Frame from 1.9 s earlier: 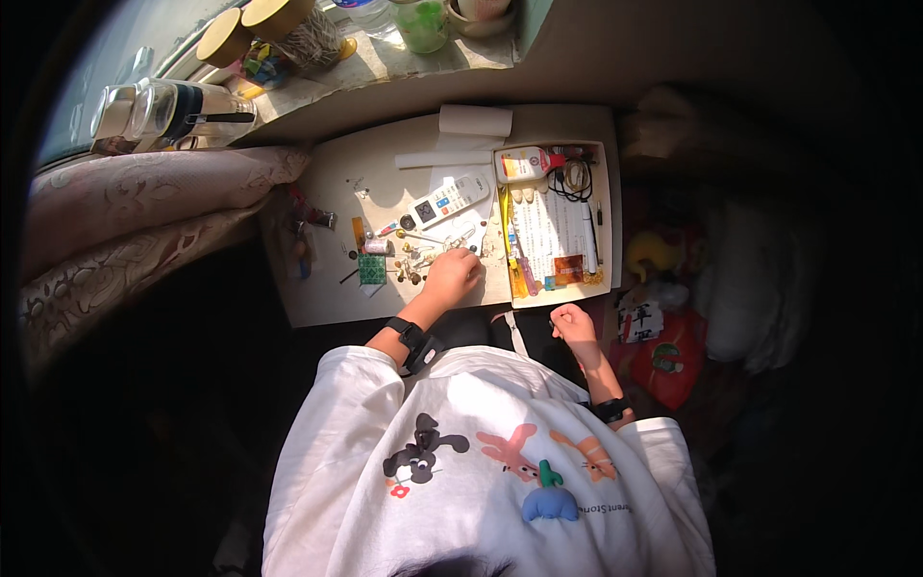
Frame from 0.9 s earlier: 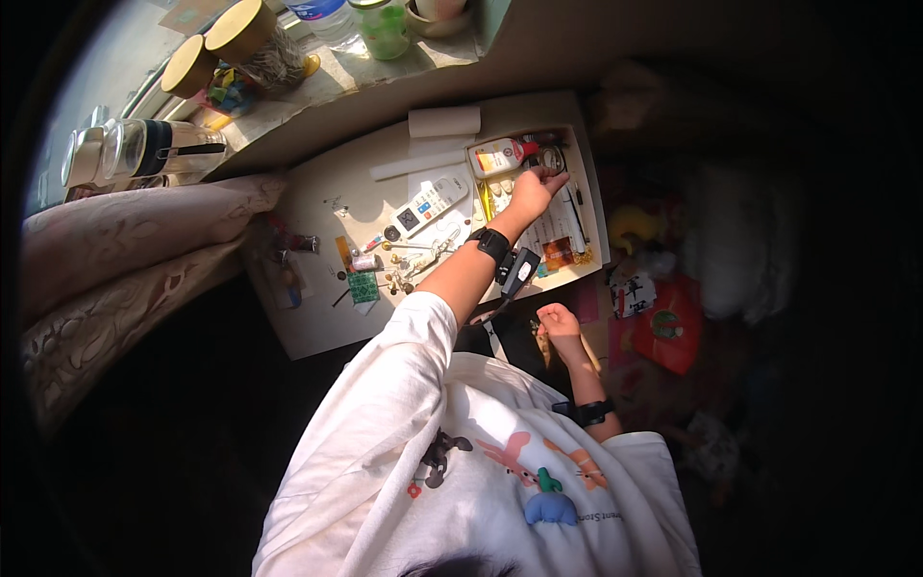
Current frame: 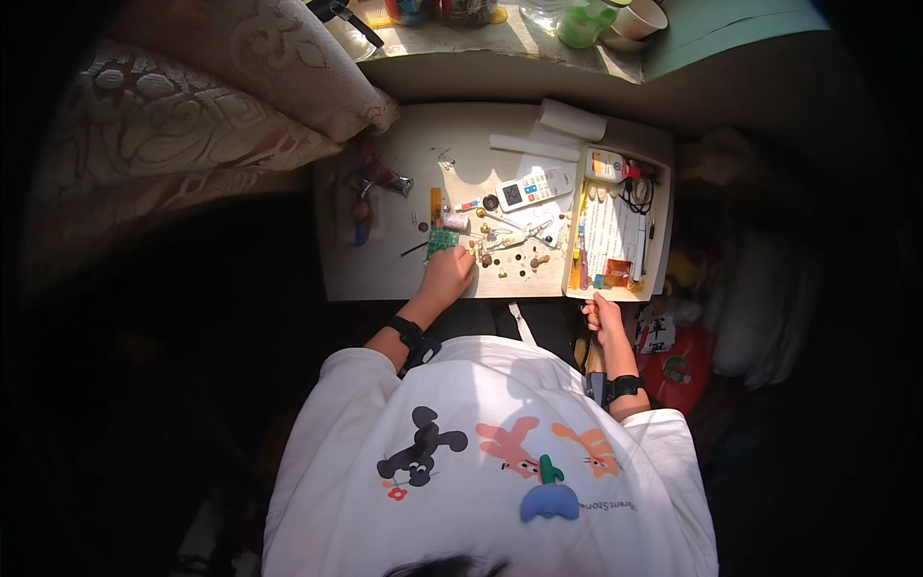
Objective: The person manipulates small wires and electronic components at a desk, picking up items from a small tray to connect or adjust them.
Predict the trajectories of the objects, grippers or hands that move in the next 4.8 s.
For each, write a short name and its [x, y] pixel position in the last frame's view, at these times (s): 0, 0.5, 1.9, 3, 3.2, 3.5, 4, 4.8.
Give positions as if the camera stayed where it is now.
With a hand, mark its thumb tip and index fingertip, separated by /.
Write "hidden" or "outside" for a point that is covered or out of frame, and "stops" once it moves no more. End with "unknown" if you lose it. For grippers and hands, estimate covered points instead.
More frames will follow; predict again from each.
left hand: [470, 272]/[469, 265] [462, 276]/[459, 271] [467, 256]/[466, 251] [533, 257]/[531, 251] [609, 253]/[609, 245] [603, 218]/[603, 207] [436, 201]/[439, 194] [526, 218]/[521, 213]
right hand: [597, 292]/[589, 302] [592, 292]/[582, 300] [578, 299]/[569, 309] [578, 298]/[567, 307] [575, 300]/[564, 309] [575, 299]/[565, 309] [578, 300]/[568, 312] [573, 297]/[561, 307]

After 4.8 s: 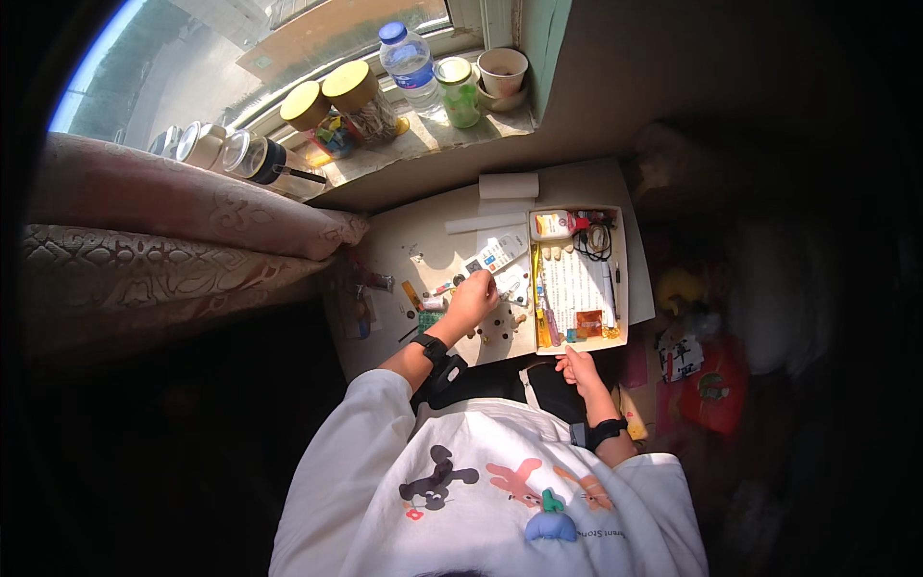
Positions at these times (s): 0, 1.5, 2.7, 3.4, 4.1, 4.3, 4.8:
left hand: [492, 287]/[486, 284] [460, 329]/[451, 321] [420, 317]/[419, 313] [404, 308]/[405, 303] [528, 343]/[527, 332] [537, 351]/[534, 346] [516, 350]/[521, 352]
right hand: [566, 346]/[557, 359] [581, 364]/[575, 377] [563, 323]/[556, 326] unknown

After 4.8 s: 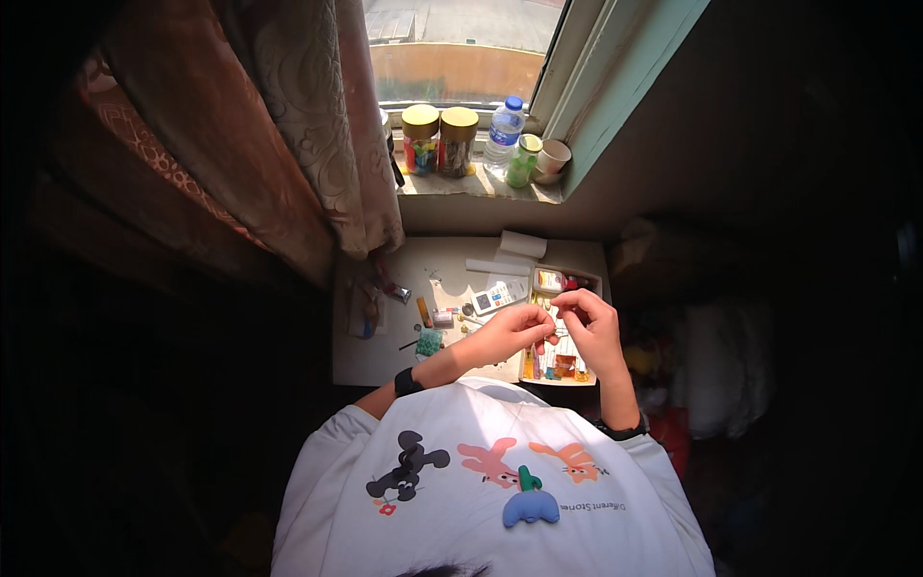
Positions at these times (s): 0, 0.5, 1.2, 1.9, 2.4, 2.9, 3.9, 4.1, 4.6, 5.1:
bunch of small metal pins on a gold wire: [554, 330] [561, 336] [561, 344] [567, 386] [578, 406] [554, 371] [544, 336] [545, 338] [551, 332] [560, 333]
left hand: [550, 328]/[550, 333] [551, 326]/[550, 332] [538, 327]/[539, 332] [414, 342]/[417, 338] [436, 330]/[431, 328] [472, 336]/[472, 332] [537, 341]/[537, 333] [540, 345]/[540, 331] [527, 343]/[545, 324] [531, 338]/[545, 323]
right hand: [569, 312]/[560, 305] [587, 315]/[587, 309] [605, 326]/[610, 323] [593, 363]/[588, 359] [603, 391]/[599, 388] [574, 360]/[569, 356] [549, 332]/[549, 330] [552, 332]/[553, 333] [557, 330]/[559, 335] [571, 336]/[572, 324]

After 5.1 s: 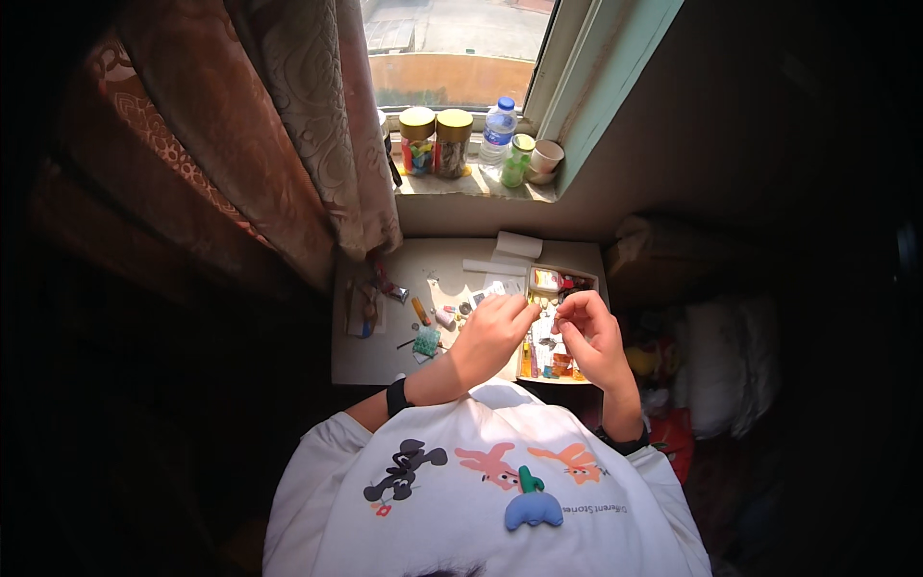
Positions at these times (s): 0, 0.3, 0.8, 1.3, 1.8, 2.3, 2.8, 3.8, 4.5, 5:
bunch of small metal pins on a gold wire: [552, 320] [550, 309] [554, 308] [557, 309] [562, 309] [564, 312] [561, 310] [558, 331] [584, 371] [581, 354]
left hand: [524, 327]/[537, 312] [537, 321]/[543, 308] [542, 319]/[543, 310] [539, 318]/[541, 311] [539, 323]/[543, 310] [541, 330]/[551, 312] [536, 326]/[548, 309] [545, 340]/[554, 326] [433, 277]/[430, 271] [444, 280]/[442, 279]
right hand: [563, 323]/[563, 311] [566, 315]/[556, 293] [569, 298]/[563, 277] [595, 294]/[596, 279] [610, 289]/[616, 281] [615, 287]/[620, 280] [612, 286]/[616, 276] [583, 316]/[583, 308] [606, 367]/[608, 361] [604, 350]/[605, 344]

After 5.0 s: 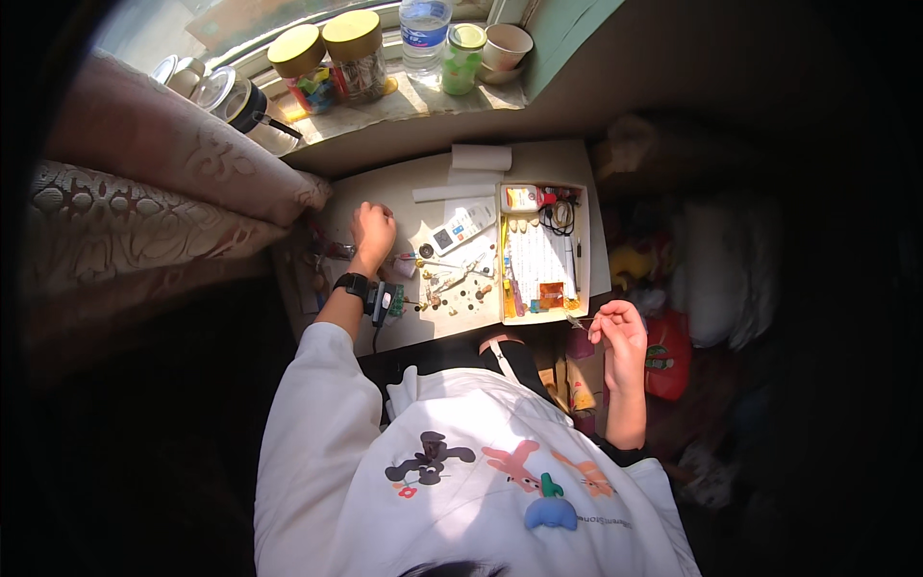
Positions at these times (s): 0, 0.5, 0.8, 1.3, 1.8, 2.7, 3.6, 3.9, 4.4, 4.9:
bunch of small metal pins on a gold wire: [575, 322] [564, 299] [556, 298] [532, 299] [524, 307] [527, 303] [529, 297] [521, 295] [517, 281] [514, 282]
left hand: [394, 218]/[392, 216] [550, 302]/[554, 290] [544, 301]/[545, 289] [513, 301]/[514, 288] [505, 303]/[499, 294] [492, 306]/[523, 295] [517, 299]/[526, 287] [509, 296]/[515, 283] [504, 288]/[510, 274] [501, 289]/[507, 278]
right hand: [603, 317]/[604, 309] [596, 289]/[597, 277] [594, 285]/[595, 273] [575, 287]/[574, 276] [565, 295]/[563, 283] unknown

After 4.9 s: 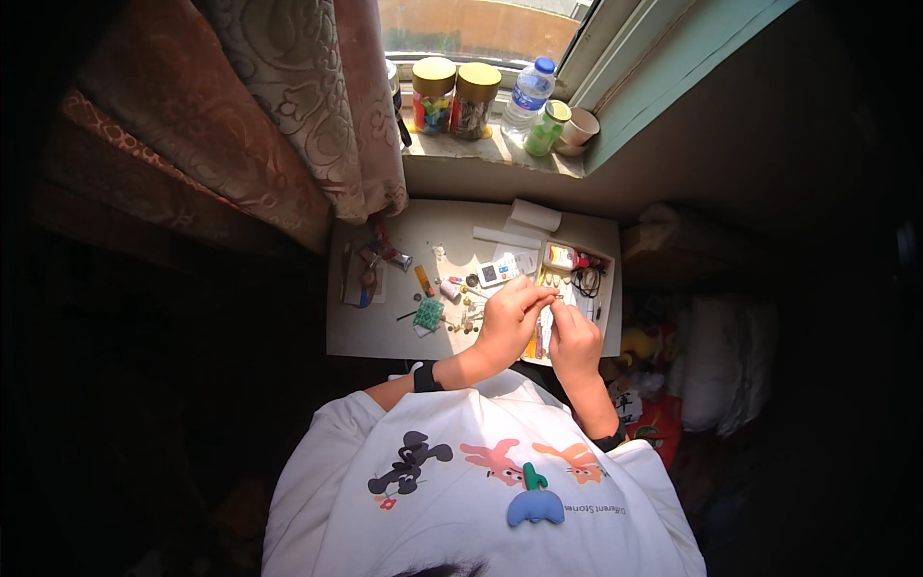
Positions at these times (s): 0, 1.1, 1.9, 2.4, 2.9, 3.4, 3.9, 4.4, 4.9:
bunch of small metal pins on a gold wire: [557, 297] [484, 272] [398, 317] [418, 321] [434, 319] [427, 314] [400, 321] [397, 318] [444, 258]
left hand: [546, 299]/[554, 290] [477, 286]/[480, 272] [395, 329]/[394, 317] [414, 331]/[413, 321] [431, 327]/[431, 316] [423, 323]/[422, 313] [399, 328]/[399, 322] [396, 326]/[397, 316] [436, 266]/[441, 253]
right hand: [558, 319]/[554, 302] [601, 301]/[598, 305] [601, 304]/[600, 304] [602, 288]/[602, 286] [604, 270]/[605, 268] [506, 279]/[505, 274] [446, 256]/[449, 244] [448, 252]/[453, 248] [479, 270]/[477, 265]

